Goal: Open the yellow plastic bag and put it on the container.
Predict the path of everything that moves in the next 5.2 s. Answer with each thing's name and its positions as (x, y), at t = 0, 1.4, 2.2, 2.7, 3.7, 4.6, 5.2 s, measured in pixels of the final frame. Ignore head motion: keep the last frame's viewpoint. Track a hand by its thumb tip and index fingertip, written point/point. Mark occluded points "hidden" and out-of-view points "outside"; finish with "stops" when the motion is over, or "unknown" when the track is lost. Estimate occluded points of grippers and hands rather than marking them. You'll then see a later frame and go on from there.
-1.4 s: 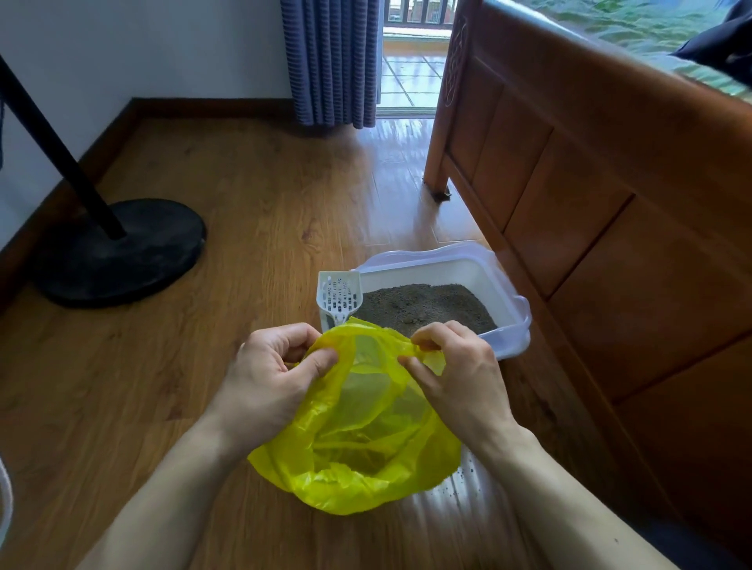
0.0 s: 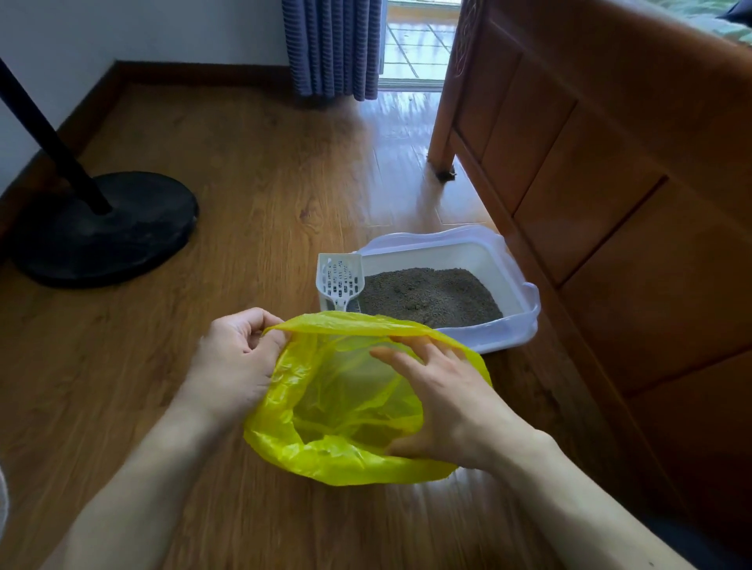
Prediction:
yellow plastic bag: (358, 400) (427, 474) outside (364, 434) (351, 438) (361, 437) (343, 472)
left hand: (285, 328)/(292, 339) (374, 447)/(372, 431) outside (316, 468)/(319, 454) (311, 461)/(285, 395) (304, 498)/(307, 367) (289, 495)/(290, 427)
right hand: (386, 452)/(368, 347) (436, 504)/(418, 357) outside/(392, 527) (425, 461)/(428, 456) (424, 380)/(473, 426) (422, 487)/(427, 371) (407, 493)/(402, 428)

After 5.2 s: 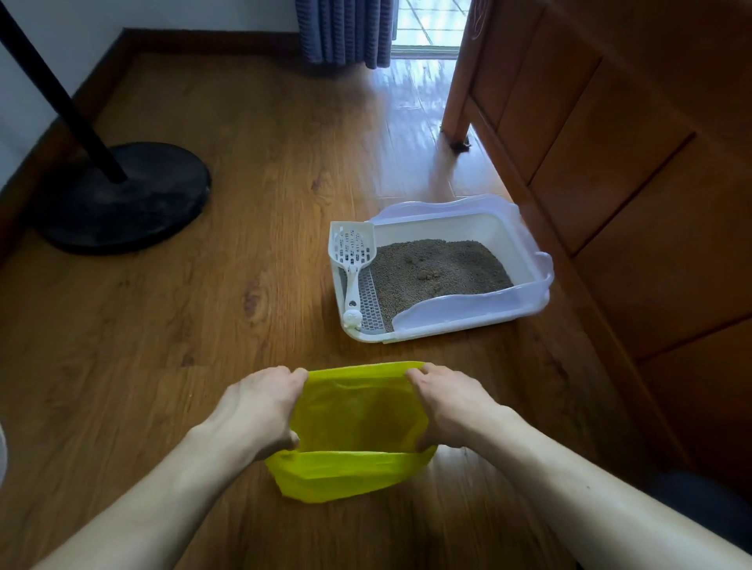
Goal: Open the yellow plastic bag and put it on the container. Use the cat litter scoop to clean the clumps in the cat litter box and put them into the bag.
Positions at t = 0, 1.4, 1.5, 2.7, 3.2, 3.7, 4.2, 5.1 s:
yellow plastic bag: (355, 430) (372, 418) (371, 415) (379, 366) stops
white slotted litter scoop: (353, 266) (353, 266) (353, 266) (353, 266) (353, 263) (355, 259) (421, 247) (480, 274)
left hand: (305, 443)/(305, 383) (353, 442)/(338, 372) (368, 412)/(348, 347) (320, 261)/(291, 238) (378, 294)/(347, 289) (377, 290)/(361, 298) (447, 300)/(418, 291) (386, 309)/(369, 282)
right hand: (417, 446)/(413, 387) (409, 452)/(413, 378) (410, 433)/(410, 353) (433, 318)/(437, 286) (447, 307)/(444, 281) (426, 281)/(426, 276) (412, 277)/(420, 272) (493, 277)/(491, 269)

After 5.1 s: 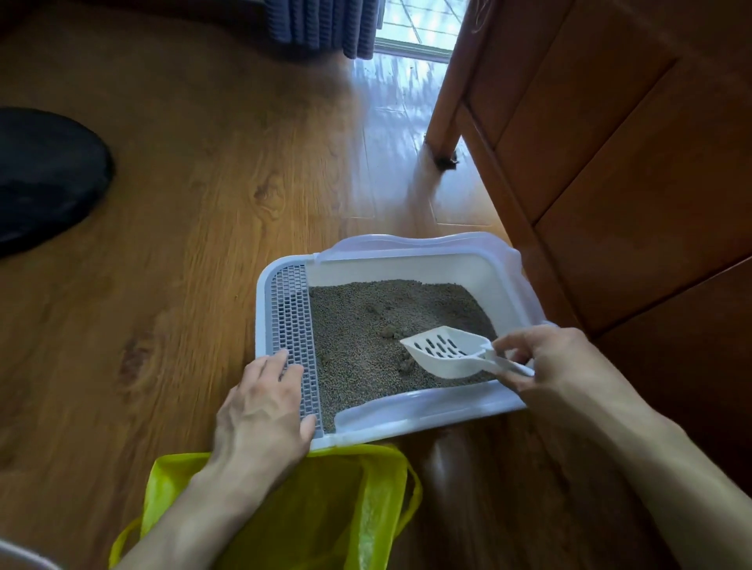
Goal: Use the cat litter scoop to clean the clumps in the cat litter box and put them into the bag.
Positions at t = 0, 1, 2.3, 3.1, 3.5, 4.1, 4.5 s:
white slotted litter scoop: (468, 355) (408, 329) (453, 330) (451, 331) (405, 351) (347, 442) (339, 470)
left hand: (325, 402)/(306, 353) (320, 414)/(301, 362) (315, 420)/(298, 370) (315, 422)/(298, 374) (282, 417)/(271, 384) (246, 403)/(266, 379) (246, 398)/(268, 378)
right hand: (489, 371)/(487, 355) (428, 338)/(430, 341) (483, 356)/(482, 352) (477, 360)/(474, 349) (447, 379)/(440, 367) (411, 473)/(389, 455) (417, 488)/(391, 483)

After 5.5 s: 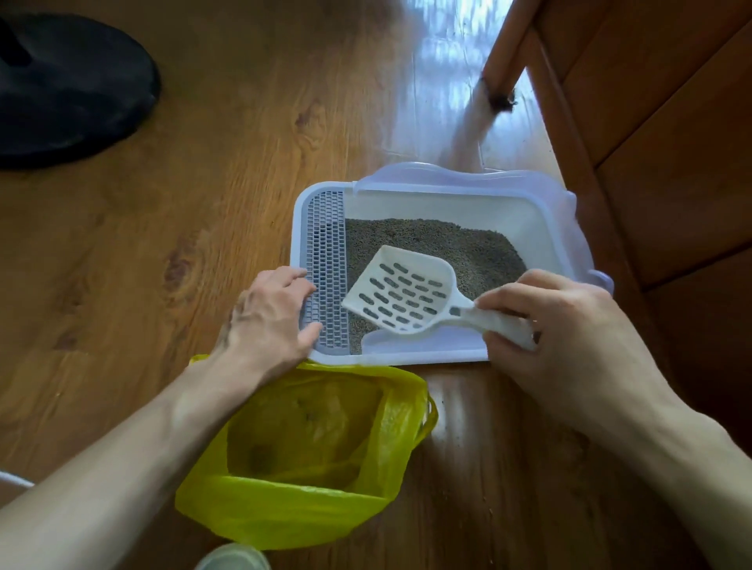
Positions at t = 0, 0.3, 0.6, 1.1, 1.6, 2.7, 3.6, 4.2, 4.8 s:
white slotted litter scoop: (429, 300) (497, 290) (494, 303) (467, 305) (452, 289) (472, 253) (492, 264) (483, 266) (439, 311)
left hand: (320, 325)/(310, 289) (335, 337)/(322, 293) (330, 340)/(320, 296) (330, 336)/(321, 295) (328, 338)/(320, 298) (328, 337)/(321, 297) (328, 338)/(320, 299) (326, 340)/(321, 298) (319, 329)/(323, 289)
right hand: (490, 337)/(474, 315) (535, 307)/(532, 299) (531, 306)/(527, 301) (509, 305)/(497, 296) (475, 291)/(475, 290) (501, 279)/(502, 267) (522, 294)/(520, 283) (517, 296)/(514, 284) (502, 336)/(486, 323)

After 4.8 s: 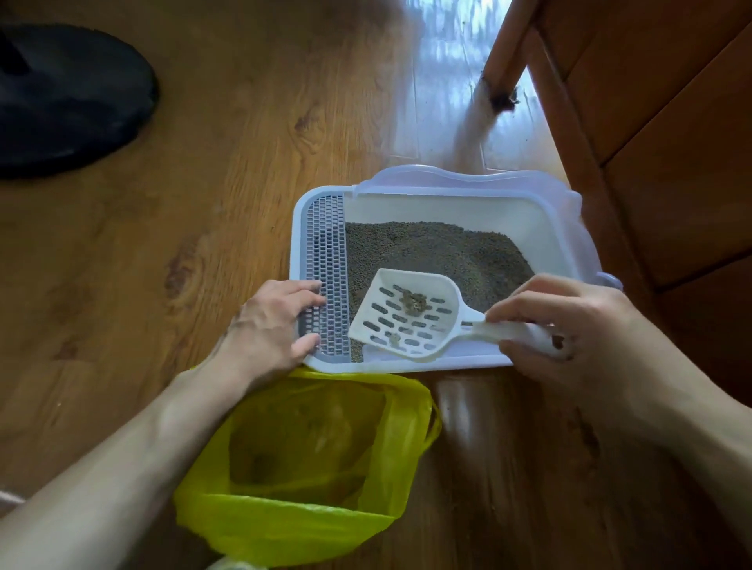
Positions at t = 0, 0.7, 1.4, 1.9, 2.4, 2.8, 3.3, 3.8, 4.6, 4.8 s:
white slotted litter scoop: (441, 320) (379, 418) (393, 385) (439, 295) (412, 272) (393, 249) (389, 253) (400, 247) (406, 242) (408, 239)
right hand: (506, 346)/(490, 332) (470, 441)/(441, 430) (456, 401)/(433, 387) (485, 326)/(477, 309) (445, 277)/(437, 265) (418, 258)/(413, 255) (394, 273)/(394, 266) (399, 272)/(398, 277) (409, 267)/(410, 269) (412, 263)/(414, 262)

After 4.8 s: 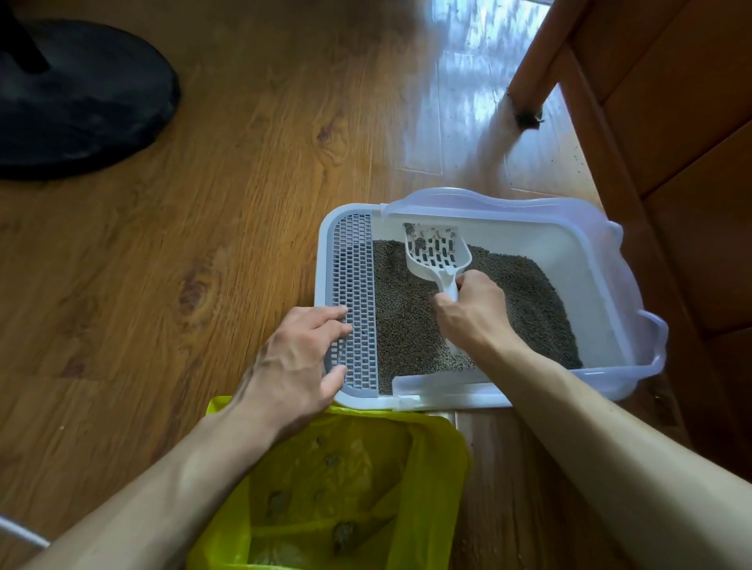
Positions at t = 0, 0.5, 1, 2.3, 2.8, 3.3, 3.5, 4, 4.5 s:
white slotted litter scoop: (441, 266) (471, 295) (516, 304) (517, 323) (486, 353) (424, 430) (415, 444) (461, 367) (449, 313)
right hand: (444, 291)/(446, 289) (517, 343)/(507, 326) (561, 362)/(547, 336) (568, 376)/(553, 348) (566, 414)/(545, 382) (549, 449)/(504, 440) (535, 459)/(498, 451) (548, 428)/(521, 399) (504, 320)/(478, 307)

